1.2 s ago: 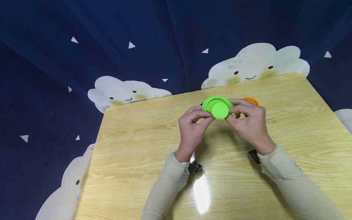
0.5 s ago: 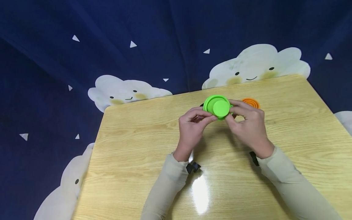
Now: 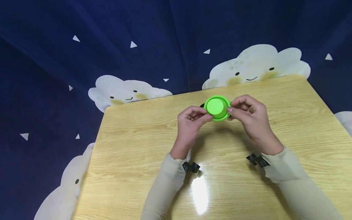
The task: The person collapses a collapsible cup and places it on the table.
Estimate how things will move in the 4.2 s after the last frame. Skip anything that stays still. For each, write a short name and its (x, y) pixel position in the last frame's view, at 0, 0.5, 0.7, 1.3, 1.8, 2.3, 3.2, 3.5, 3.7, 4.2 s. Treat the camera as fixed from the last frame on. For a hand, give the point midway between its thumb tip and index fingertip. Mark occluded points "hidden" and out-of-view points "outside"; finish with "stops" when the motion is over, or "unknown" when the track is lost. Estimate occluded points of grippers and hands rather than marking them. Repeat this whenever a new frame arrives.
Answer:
left hand: (211, 114) (210, 113) (212, 113) (215, 110) (215, 106) (215, 106) (217, 105) (215, 106) (215, 106) (212, 105)

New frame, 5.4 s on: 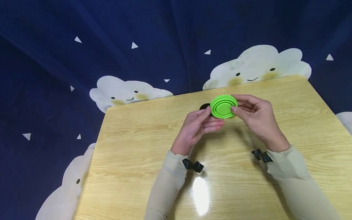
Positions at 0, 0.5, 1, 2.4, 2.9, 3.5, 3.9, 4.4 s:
green collapsible cup: (224, 107) (225, 107) (227, 105) (251, 100) (269, 99) (274, 102) stops
left hand: (217, 109) (217, 109) (219, 108) (247, 104) (267, 103) (271, 105) (271, 109) (268, 107)
right hand: (233, 103) (234, 101) (237, 104) (257, 103) (276, 104) (279, 106) (279, 107) (278, 109)

